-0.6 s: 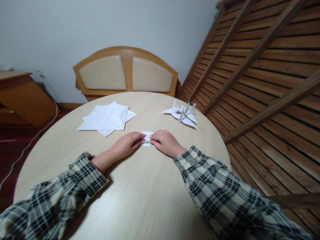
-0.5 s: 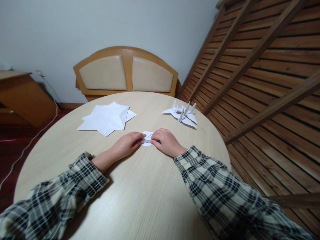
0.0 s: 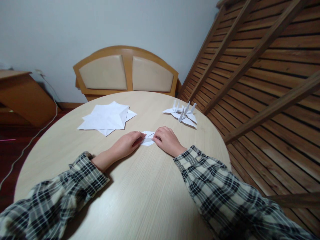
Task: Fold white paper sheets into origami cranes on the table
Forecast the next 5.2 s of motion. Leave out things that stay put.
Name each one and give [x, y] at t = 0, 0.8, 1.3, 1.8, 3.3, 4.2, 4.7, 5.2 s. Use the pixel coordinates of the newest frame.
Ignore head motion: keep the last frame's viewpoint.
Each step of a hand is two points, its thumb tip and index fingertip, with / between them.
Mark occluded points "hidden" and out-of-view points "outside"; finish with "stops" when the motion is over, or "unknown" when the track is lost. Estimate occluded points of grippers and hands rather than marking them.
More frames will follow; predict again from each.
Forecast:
right hand: [153, 138]/[155, 140] [155, 137]/[154, 137] [150, 141]/[150, 142] [153, 139]/[154, 142] [150, 144]/[150, 141] [149, 145]/[150, 139] [148, 145]/[150, 140] [148, 142]/[150, 140]

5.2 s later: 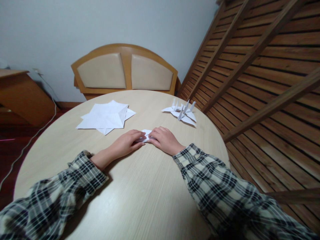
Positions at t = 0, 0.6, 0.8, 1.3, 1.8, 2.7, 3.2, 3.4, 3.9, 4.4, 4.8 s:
partly folded white origami paper: [147, 136] [146, 135] [145, 137] [147, 140] [148, 141] [151, 141] [151, 139] [151, 139] [151, 138] [150, 138] [148, 138]
left hand: [143, 144]/[146, 139] [141, 138]/[140, 138] [140, 136]/[139, 137] [142, 138]/[141, 136] [140, 135]/[139, 135] [145, 145]/[149, 145] [143, 143]/[146, 141] stops
right hand: [147, 141]/[149, 138] [149, 139]/[149, 135] [149, 135]/[150, 135] [149, 135]/[150, 137] [151, 133]/[155, 136] [152, 133]/[156, 135] [159, 130]/[161, 132] [159, 131]/[161, 131] [162, 129]/[163, 131] [159, 130]/[157, 130] [151, 145]/[152, 142]

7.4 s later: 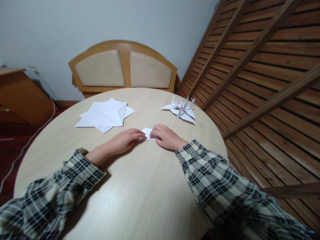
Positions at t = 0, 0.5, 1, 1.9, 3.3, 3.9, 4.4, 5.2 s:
left hand: [139, 140]/[147, 139] [143, 142]/[151, 139] [144, 143]/[150, 141] [140, 138]/[144, 138] [139, 138]/[146, 136] [141, 140]/[148, 138] [145, 143]/[149, 139] [143, 140]/[149, 137]
right hand: [156, 137]/[151, 139] [158, 137]/[150, 138] [156, 135]/[149, 136] [156, 136]/[149, 137] [149, 144]/[148, 141] [149, 142]/[149, 142] [148, 142]/[152, 142] [149, 139]/[151, 140]

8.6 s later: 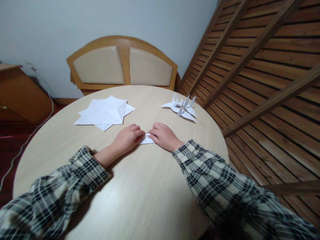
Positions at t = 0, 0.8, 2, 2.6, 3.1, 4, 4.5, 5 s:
partly folded white origami paper: [147, 139] [147, 139] [146, 136] [146, 136] [141, 124] [138, 135] stops
left hand: [143, 136]/[143, 137] [146, 137]/[146, 136] [143, 135]/[141, 136] [145, 136]/[144, 136] [142, 125]/[141, 129] [143, 130]/[145, 128] [145, 124]/[148, 131] [145, 133]/[146, 131]
right hand: [148, 136]/[149, 136] [148, 138]/[149, 135] [148, 135]/[152, 135] [146, 135]/[148, 133] [152, 129]/[150, 124] [147, 138]/[140, 131] [149, 137]/[140, 132] [149, 137]/[142, 134]

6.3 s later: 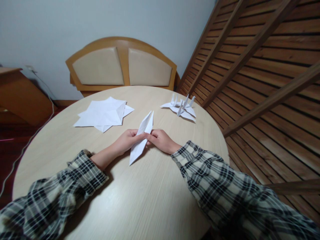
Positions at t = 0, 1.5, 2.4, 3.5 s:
partly folded white origami paper: [142, 138] [143, 140] [141, 148] [144, 145]
left hand: [149, 136]/[147, 141] [148, 134]/[144, 144] [151, 140]/[145, 148] [151, 140]/[143, 147]
right hand: [143, 134]/[146, 144] [158, 118]/[160, 128] [147, 134]/[148, 136] [153, 128]/[162, 133]

